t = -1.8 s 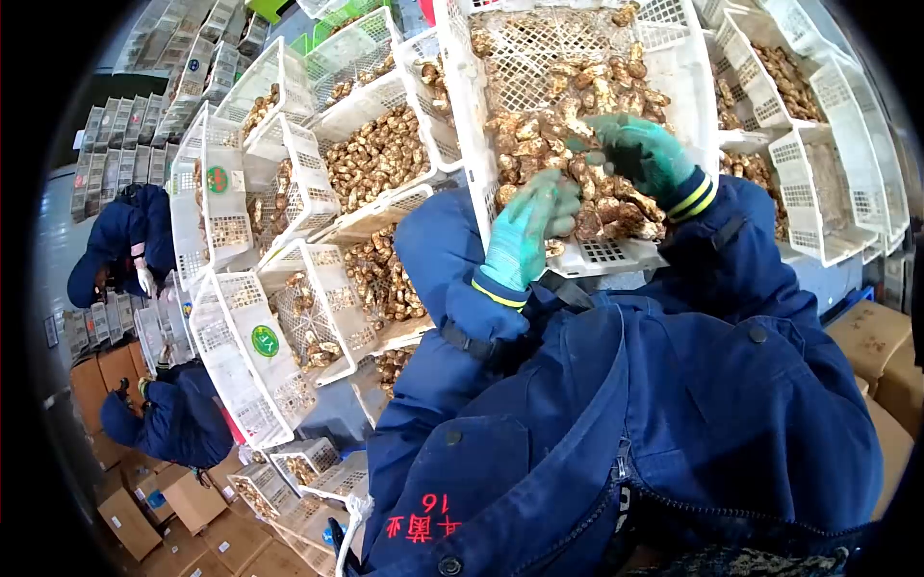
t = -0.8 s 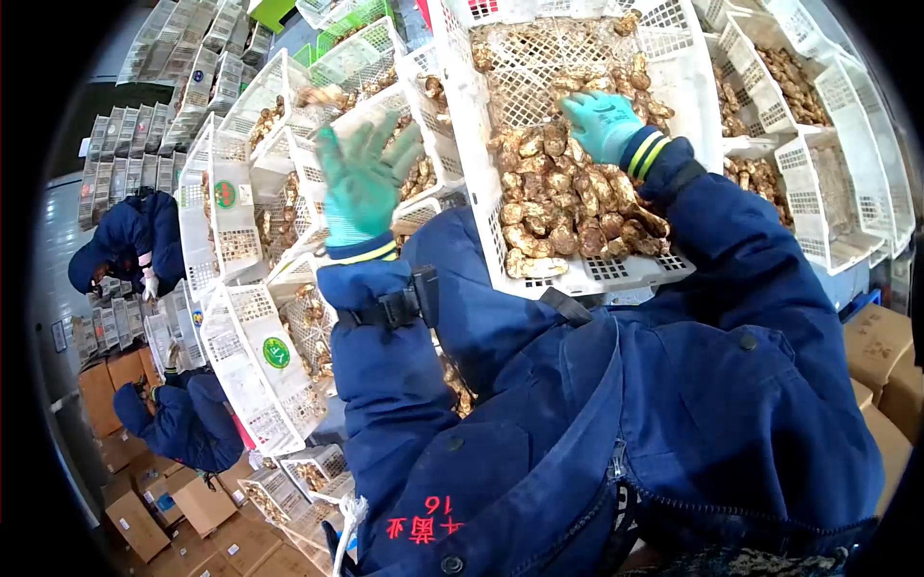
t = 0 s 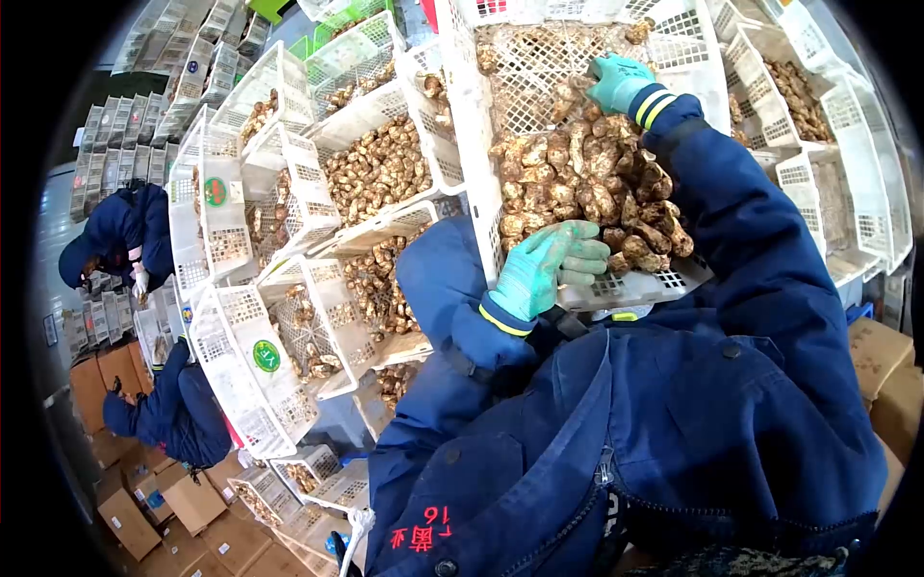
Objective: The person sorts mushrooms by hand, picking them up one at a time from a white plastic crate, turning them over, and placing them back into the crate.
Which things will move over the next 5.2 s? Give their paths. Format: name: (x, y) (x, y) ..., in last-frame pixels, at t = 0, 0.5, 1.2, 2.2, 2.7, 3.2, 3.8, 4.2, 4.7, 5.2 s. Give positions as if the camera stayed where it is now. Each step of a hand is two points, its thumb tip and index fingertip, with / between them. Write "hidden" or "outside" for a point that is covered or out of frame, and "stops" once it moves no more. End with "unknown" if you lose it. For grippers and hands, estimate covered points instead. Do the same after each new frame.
handful of brown and cream mushrooms: hidden (568, 197) (566, 257) (560, 257) (548, 269) (575, 255) (568, 273) (559, 272) (563, 277) (558, 281)
left hand: (567, 227)/(592, 231) (569, 213)/(574, 188) (571, 235)/(588, 219) (568, 251)/(581, 221) (564, 251)/(579, 228) (563, 236)/(582, 205) (566, 249)/(583, 224) (551, 244)/(567, 220) (551, 249)/(577, 231) (557, 247)/(574, 227)
right hand: (597, 87)/(597, 74) (603, 207)/(595, 191) (596, 114)/(593, 100) (632, 170)/(630, 141) (649, 179)/(634, 165) (616, 157)/(632, 161) (584, 188)/(591, 177) (580, 189)/(588, 176) (617, 163)/(615, 149) (536, 167)/(537, 155)

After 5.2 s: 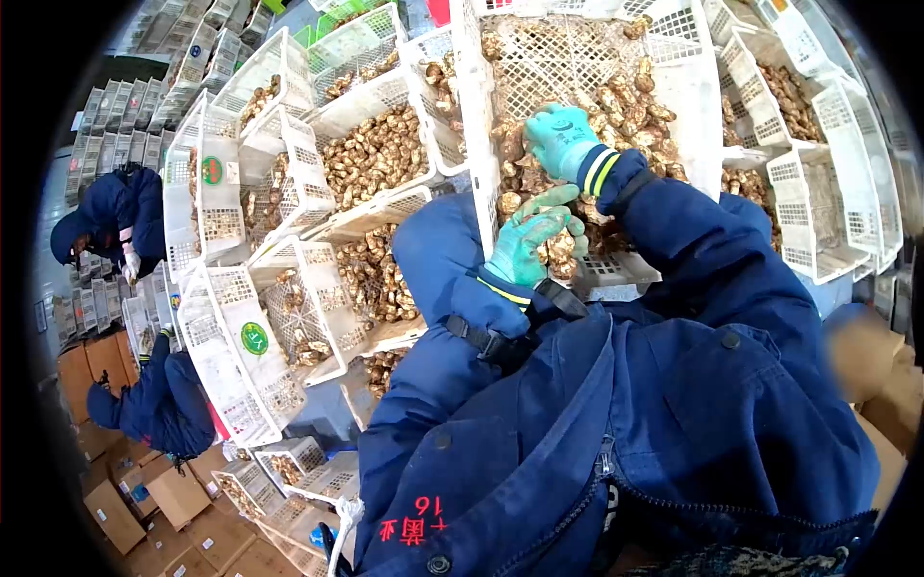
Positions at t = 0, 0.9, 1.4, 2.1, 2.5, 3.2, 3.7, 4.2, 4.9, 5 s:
handful of brown and cream mushrooms: (557, 251) (555, 248) (554, 246) (561, 256) (422, 224) (288, 121) hidden hidden hidden hidden
left hand: (556, 215)/(573, 200) (545, 211)/(565, 213) (548, 211)/(566, 203) (565, 242)/(567, 182) (389, 212)/(407, 152) (263, 130)/(286, 120) (305, 176)/(341, 161) (514, 219)/(553, 223) (540, 223)/(572, 236) (547, 221)/(578, 234)
right hand: (535, 147)/(536, 136) (569, 135)/(565, 122) (618, 104)/(622, 105) (597, 189)/(614, 176) (606, 170)/(592, 134) (621, 142)/(613, 125) (620, 155)/(611, 137) (557, 123)/(547, 103) (615, 124)/(618, 123) (647, 138)/(641, 132)

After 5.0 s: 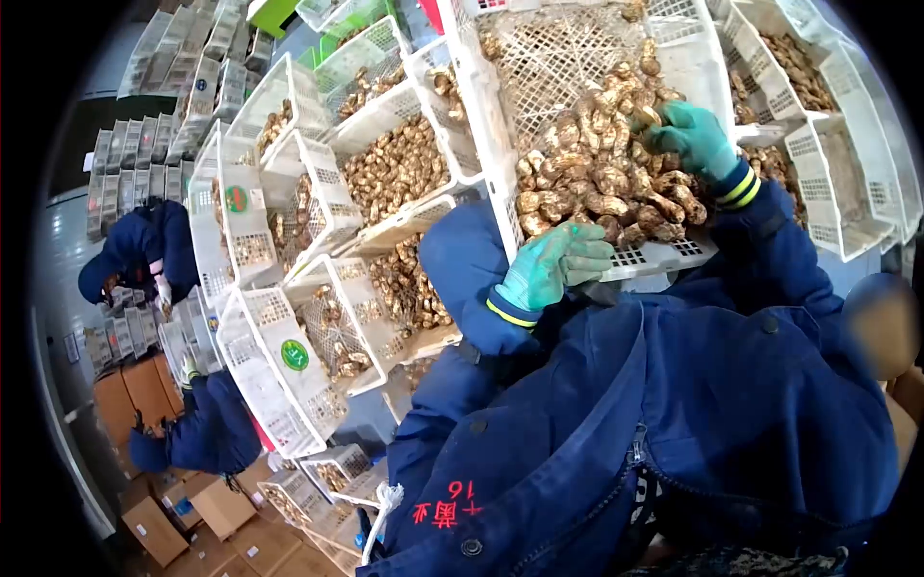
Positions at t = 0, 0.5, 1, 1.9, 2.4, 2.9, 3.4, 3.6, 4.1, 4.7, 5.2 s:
mottled brown mushroom: (653, 121) (577, 195) (558, 186) (387, 197) (378, 190) hidden hidden hidden hidden hidden hidden
large round-capped mushroom: hidden hidden hidden hidden hidden hidden hidden hidden (627, 138) (560, 188) (515, 183)
left hand: (565, 224)/(599, 233) (545, 200)/(567, 179) (514, 190)/(548, 185) (389, 204)/(412, 178) (368, 179)/(375, 180) (372, 212)/(404, 200) (575, 224)/(595, 230) (583, 215)/(604, 226) (555, 202)/(580, 202) (568, 211)/(586, 207) (521, 204)/(540, 193)
right hand: (656, 129)/(649, 124) (587, 218)/(559, 163) (600, 193)/(583, 178) (631, 158)/(619, 136) (635, 151)/(626, 140) (688, 111)/(677, 98) (601, 118)/(574, 90) (604, 132)/(580, 101) (627, 147)/(611, 120) (679, 92)/(669, 66) (641, 124)/(623, 110)

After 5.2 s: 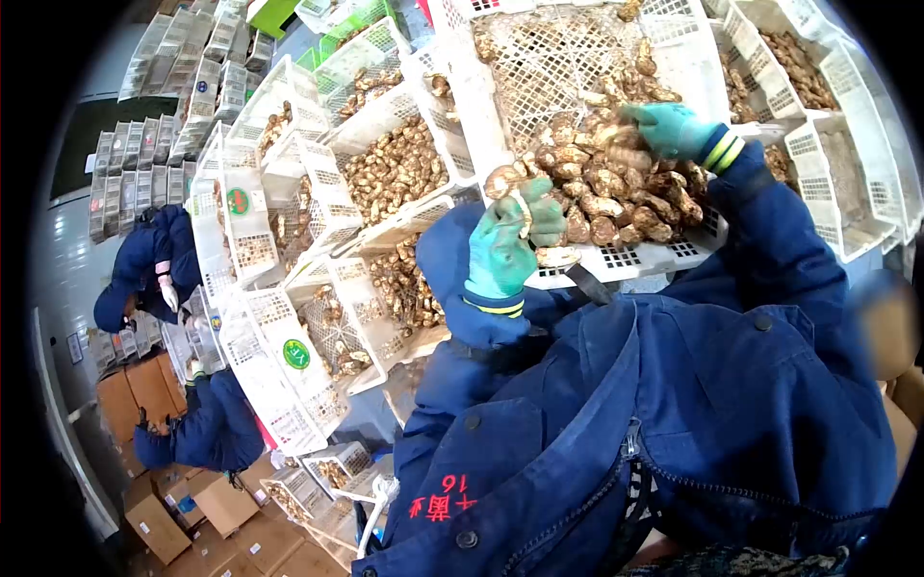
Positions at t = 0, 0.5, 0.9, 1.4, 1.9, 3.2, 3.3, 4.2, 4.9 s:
large round-capped mushroom: (507, 188) (514, 209) (503, 208) (507, 209) (504, 210) (398, 203) (379, 205) hidden hidden
left hand: (513, 209)/(532, 197) (556, 218)/(559, 210) (534, 199)/(555, 178) (540, 202)/(551, 167) (543, 207)/(556, 176) (425, 194)/(445, 198) (405, 198)/(424, 206) (536, 222)/(564, 199) (409, 167)/(453, 151)
right hand: (636, 126)/(618, 112) (588, 104)/(582, 86) (580, 92)/(568, 90) (621, 116)/(608, 99) (624, 90)/(602, 60) (628, 181)/(612, 167) (629, 191)/(619, 178) (613, 189)/(599, 169) (651, 143)/(644, 129)

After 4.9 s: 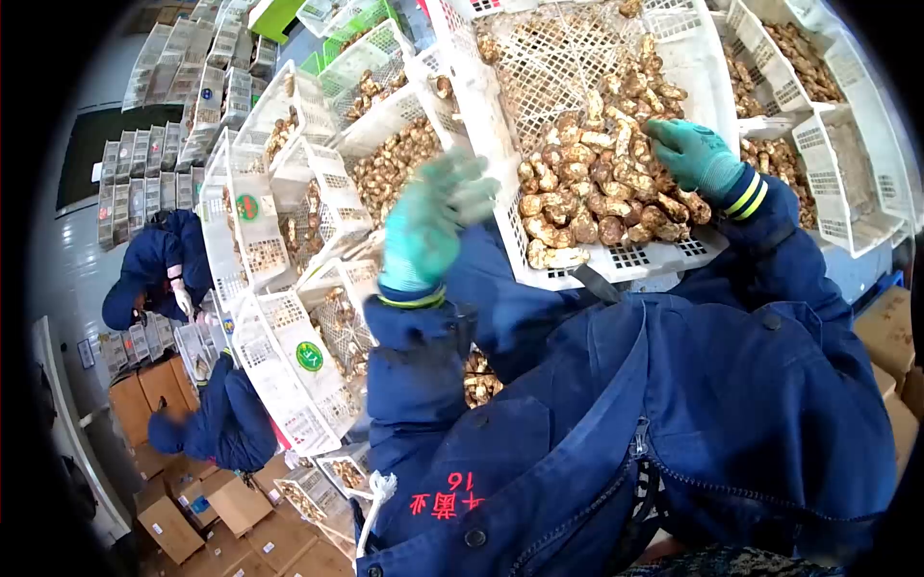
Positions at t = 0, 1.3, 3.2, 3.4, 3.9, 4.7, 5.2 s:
thick pale-stemmed mushroom: hidden hidden hidden hidden (596, 164) (602, 191) (613, 205)
left hand: (414, 174)/(458, 156) (602, 187)/(601, 182) (607, 214)/(608, 209) (601, 212)/(603, 204) (582, 178)/(576, 150) (578, 182)/(584, 153) (601, 189)/(602, 173)
right hand: (657, 142)/(650, 128) (624, 180)/(591, 182) (642, 107)/(628, 82) (580, 145)/(572, 120) (624, 143)/(596, 127) (628, 202)/(611, 210) (626, 214)/(616, 216)

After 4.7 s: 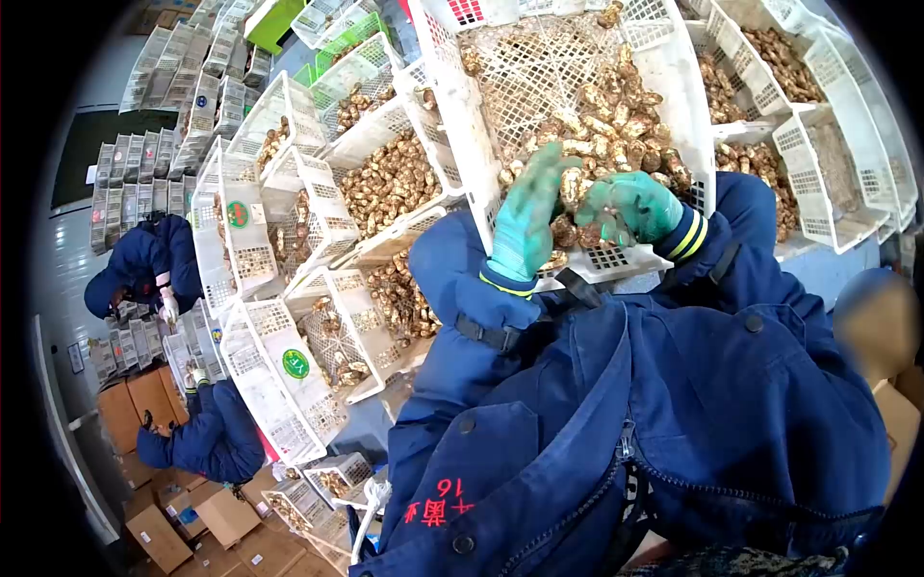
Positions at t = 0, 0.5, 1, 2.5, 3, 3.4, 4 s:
thick pale-stemmed mushroom: (575, 189) (588, 205) (543, 240) hidden hidden hidden hidden
short cream mushroom: hidden hidden hidden hidden hidden (580, 174) (773, 30)
left hand: (550, 180)/(557, 154) (575, 189)/(577, 174) (523, 211)/(535, 200) (554, 199)/(570, 192) (529, 169)/(545, 157) (483, 162)/(530, 175) (508, 165)/(557, 181)
right hand: (600, 199)/(585, 209) (600, 212)/(591, 215) (618, 156)/(601, 163) (622, 102)/(611, 99) (603, 154)/(582, 116) (591, 169)/(584, 178) (783, 30)/(746, 19)

